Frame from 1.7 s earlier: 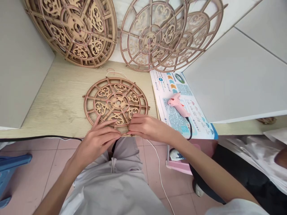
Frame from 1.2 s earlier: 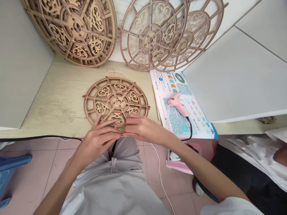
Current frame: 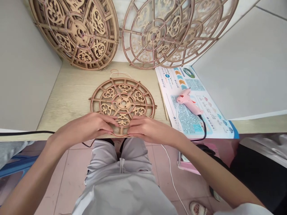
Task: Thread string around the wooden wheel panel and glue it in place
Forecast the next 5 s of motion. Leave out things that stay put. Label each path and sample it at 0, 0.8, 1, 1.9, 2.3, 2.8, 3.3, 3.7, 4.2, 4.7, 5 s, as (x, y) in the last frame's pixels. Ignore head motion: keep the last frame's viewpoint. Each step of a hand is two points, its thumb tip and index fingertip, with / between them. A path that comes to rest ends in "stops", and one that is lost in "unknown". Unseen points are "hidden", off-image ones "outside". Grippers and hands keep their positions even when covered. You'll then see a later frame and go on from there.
right hand: (129, 135)/(130, 138) (129, 134)/(130, 138) (127, 134)/(129, 137) (130, 145)/(125, 139) (130, 143)/(125, 139) (131, 143)/(127, 140) (133, 142)/(128, 138) (131, 134)/(130, 138) (127, 135)/(124, 135) (128, 135)/(128, 137) (127, 134)/(125, 137)

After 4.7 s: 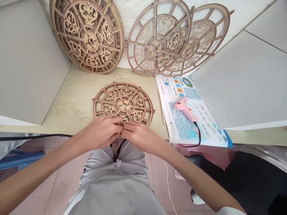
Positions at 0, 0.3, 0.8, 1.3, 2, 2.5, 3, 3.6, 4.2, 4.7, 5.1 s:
left hand: (118, 131)/(118, 135) (118, 132)/(117, 135) (116, 132)/(115, 136) (117, 133)/(114, 136) (116, 132)/(114, 136) (116, 133)/(116, 136) (112, 135)/(117, 134) (113, 141)/(117, 136) stops
right hand: (127, 135)/(126, 137) (125, 134)/(124, 137) (127, 135)/(120, 136) (124, 135)/(122, 136) (125, 135)/(122, 139) (125, 135)/(122, 139) (125, 139)/(120, 136) (124, 141)/(120, 136) (126, 139)/(120, 137) stops

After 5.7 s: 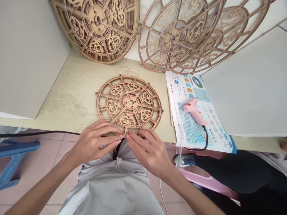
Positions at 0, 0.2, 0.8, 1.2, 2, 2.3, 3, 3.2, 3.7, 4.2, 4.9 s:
left hand: (117, 141)/(124, 138) (117, 140)/(123, 139) (117, 141)/(123, 139) (117, 141)/(122, 140) (116, 140)/(122, 140) (117, 140)/(123, 138) (130, 134)/(126, 131) (128, 133)/(125, 133) (127, 135)/(125, 134) (125, 133)/(125, 134) (124, 135)/(126, 135)
right hand: (131, 142)/(127, 138) (132, 135)/(129, 135) (127, 134)/(128, 139) (128, 133)/(129, 139) (130, 134)/(128, 139) (134, 137)/(128, 136) (137, 138)/(133, 138) (134, 134)/(132, 139) (133, 134)/(133, 140) stops

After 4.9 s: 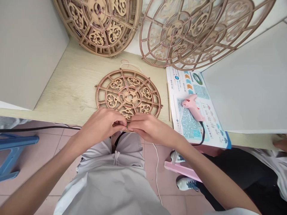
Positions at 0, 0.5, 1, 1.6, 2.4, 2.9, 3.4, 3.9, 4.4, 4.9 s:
left hand: (123, 128)/(124, 129) (122, 127)/(124, 129) (121, 127)/(124, 129) (121, 127)/(124, 129) (112, 115)/(119, 110) (113, 122)/(120, 117) (113, 121)/(120, 118) (114, 121)/(120, 118) (113, 121)/(119, 118) (115, 125)/(116, 123)

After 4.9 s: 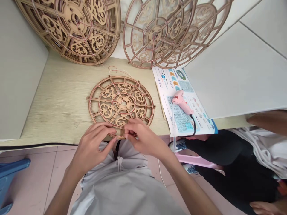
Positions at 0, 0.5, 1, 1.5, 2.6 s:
left hand: (114, 137)/(116, 135) (116, 135)/(118, 135) (121, 135)/(118, 136) stops
right hand: (129, 135)/(130, 140) (138, 131)/(133, 132) (132, 134)/(134, 140) (133, 133)/(128, 138) (131, 136)/(127, 137)

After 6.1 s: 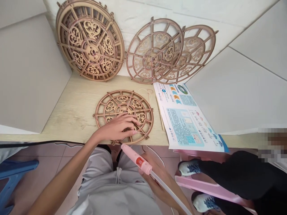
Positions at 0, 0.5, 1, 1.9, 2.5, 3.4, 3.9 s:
pink hot glue gun: hidden hidden (144, 158) (155, 158) (158, 152) (155, 155) (153, 160)

